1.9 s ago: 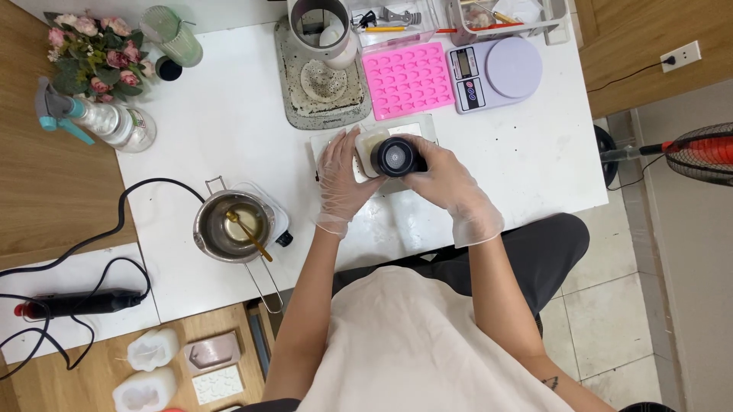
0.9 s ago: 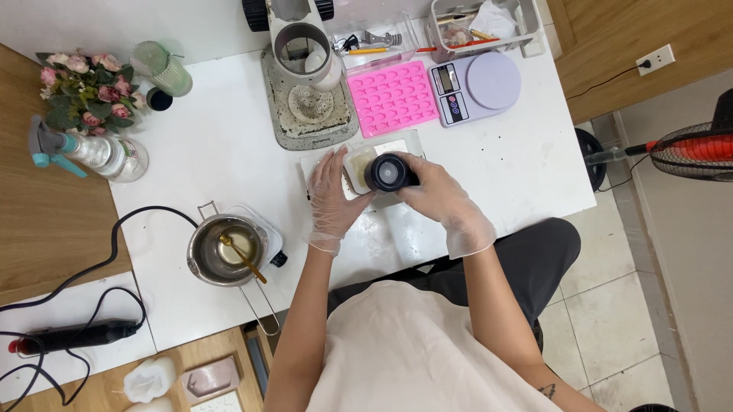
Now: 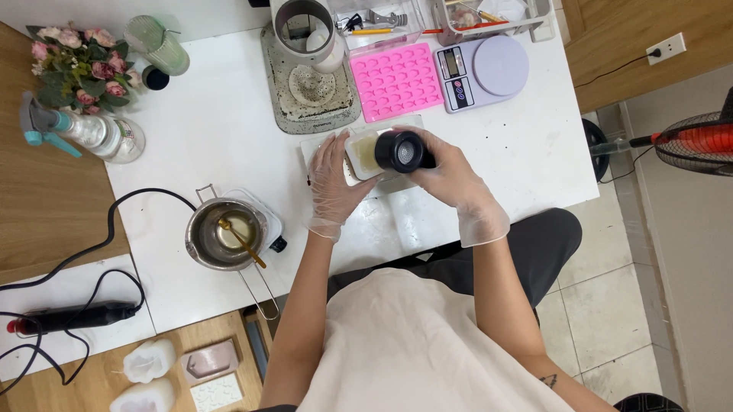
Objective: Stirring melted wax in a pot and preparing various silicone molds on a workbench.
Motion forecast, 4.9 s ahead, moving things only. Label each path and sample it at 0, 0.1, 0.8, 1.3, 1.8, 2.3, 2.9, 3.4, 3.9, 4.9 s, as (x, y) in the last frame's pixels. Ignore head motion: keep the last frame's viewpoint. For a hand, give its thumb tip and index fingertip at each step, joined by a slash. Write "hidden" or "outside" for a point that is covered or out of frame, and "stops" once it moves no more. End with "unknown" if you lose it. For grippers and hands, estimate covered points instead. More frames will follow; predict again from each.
black handheld mini fan: (408, 153) (408, 149) (416, 152) (407, 157) (401, 149) (394, 150) (405, 157) (417, 154) (422, 164) (420, 148)
right hand: (403, 176)/(396, 132) (402, 171)/(401, 126) (408, 176)/(412, 138) (399, 178)/(402, 139) (391, 171)/(394, 134) (385, 173)/(391, 133) (401, 183)/(402, 143) (402, 173)/(412, 131) (419, 189)/(416, 146) (407, 171)/(418, 130)

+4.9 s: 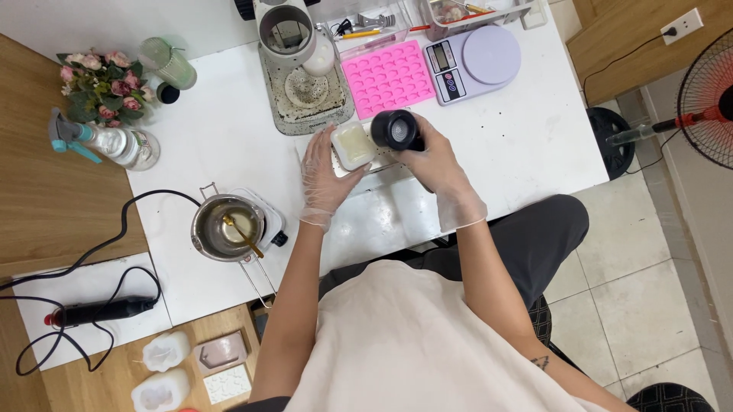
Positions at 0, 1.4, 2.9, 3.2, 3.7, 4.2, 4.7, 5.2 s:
black handheld mini fan: (402, 134) (376, 130) (369, 141) stops
right hand: (390, 156)/(400, 116) (375, 153)/(374, 121) (366, 162)/(362, 118) stops

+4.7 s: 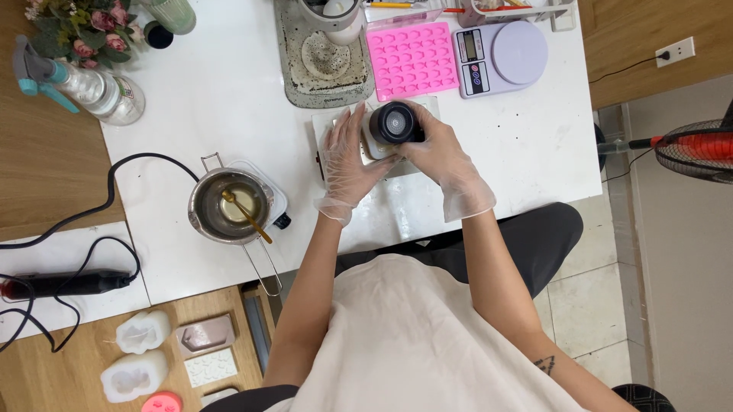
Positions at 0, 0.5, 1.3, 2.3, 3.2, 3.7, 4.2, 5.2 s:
black handheld mini fan: (400, 125) (400, 124) (402, 124) (403, 130) (410, 138) stops
right hand: (396, 149)/(395, 102) (395, 150)/(397, 103) (394, 147)/(398, 101) (396, 151)/(399, 107) (407, 162)/(405, 116) (407, 162)/(405, 115) (416, 161)/(413, 114) (408, 162)/(407, 115)

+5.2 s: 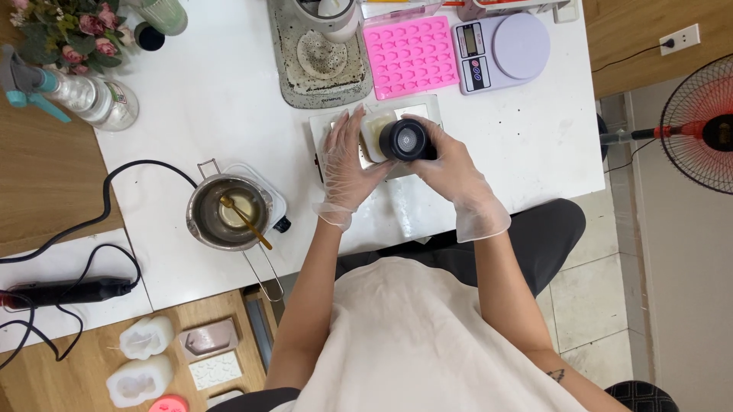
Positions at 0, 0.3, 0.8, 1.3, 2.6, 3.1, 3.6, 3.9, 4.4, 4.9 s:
black handheld mini fan: (411, 142) (401, 134) (424, 130) (409, 146) (431, 143) (416, 135) (408, 158) (418, 160) (429, 157) (426, 136)
left hand: (400, 162)/(362, 107) (400, 163)/(363, 106) (399, 161)/(364, 107) (396, 162)/(363, 109) (400, 165)/(363, 104) (395, 163)/(363, 105) (388, 157)/(362, 102) (390, 159)/(364, 105) (386, 157)/(358, 105) (392, 159)/(360, 106)
right hand: (407, 167)/(406, 119) (399, 160)/(394, 111) (421, 154)/(419, 105) (408, 168)/(401, 120) (433, 168)/(422, 119) (420, 160)/(408, 111) (409, 180)/(399, 133) (420, 184)/(410, 135) (425, 182)/(424, 136) (416, 163)/(415, 105)

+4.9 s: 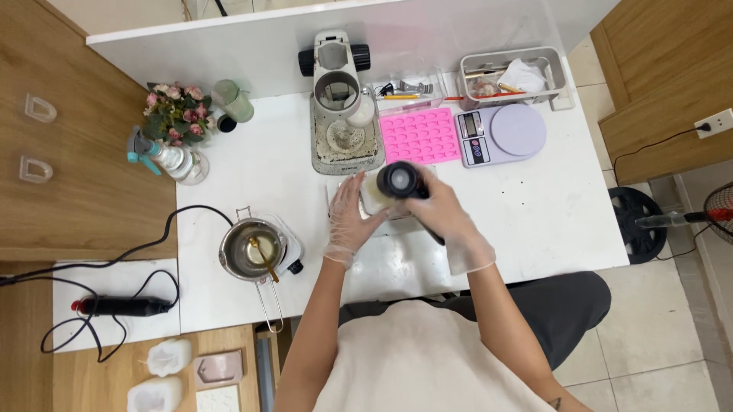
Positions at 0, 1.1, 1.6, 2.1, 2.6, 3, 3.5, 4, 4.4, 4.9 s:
black handheld mini fan: (408, 189) (399, 194) (388, 192) (389, 191) (398, 198) (455, 206) (481, 205) (481, 213) (491, 217) (495, 217)
left hand: (391, 212)/(364, 168) (394, 213)/(365, 169) (396, 214)/(367, 169) (400, 217)/(367, 170) (400, 217)/(366, 169) (387, 208)/(374, 187) (471, 259)/(461, 258) (463, 262)/(453, 265) (447, 247)/(436, 252) (418, 226)/(416, 223)
right hand: (397, 209)/(401, 166) (392, 209)/(405, 174) (394, 210)/(402, 173) (398, 208)/(404, 170) (405, 212)/(413, 182) (474, 196)/(461, 192) (476, 208)/(448, 183) (463, 226)/(453, 208) (473, 224)/(468, 210) (475, 225)/(471, 207)

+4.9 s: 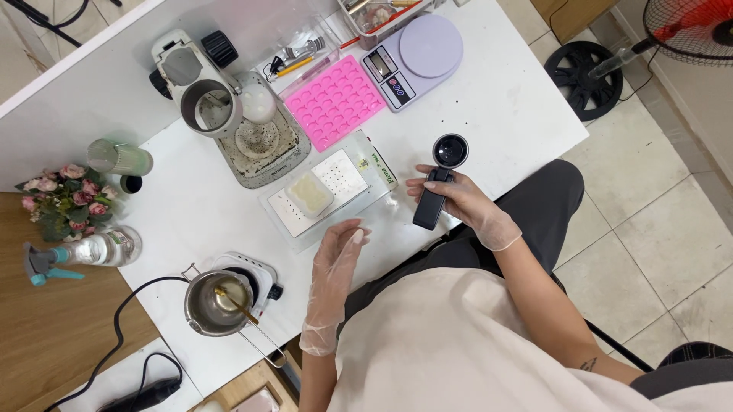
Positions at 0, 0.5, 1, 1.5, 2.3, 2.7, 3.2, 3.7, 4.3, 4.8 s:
black handheld mini fan: (440, 181) (433, 183) (436, 159) (430, 159) (403, 160) stops
square white silicone mold filled with wax: (309, 195) (309, 195) (309, 195) (309, 195) (309, 195) (309, 195) (322, 186) (325, 188) (320, 191) (328, 187)
left hand: (362, 226)/(362, 218) (350, 221)/(351, 213) (321, 225)/(293, 209) (338, 224)/(290, 206) (354, 223)/(295, 187) (351, 209)/(305, 184) (355, 225)/(297, 205) (349, 223)/(294, 206) (344, 220)/(296, 184) (348, 211)/(308, 171)
right hand: (428, 185)/(419, 165) (422, 184)/(415, 170) (427, 151)/(437, 150) (426, 148)/(435, 145) (402, 176)/(420, 149) (309, 218)/(342, 152) (310, 207)/(345, 153) (313, 202)/(346, 152) (312, 222)/(339, 160) (361, 207)/(328, 149)

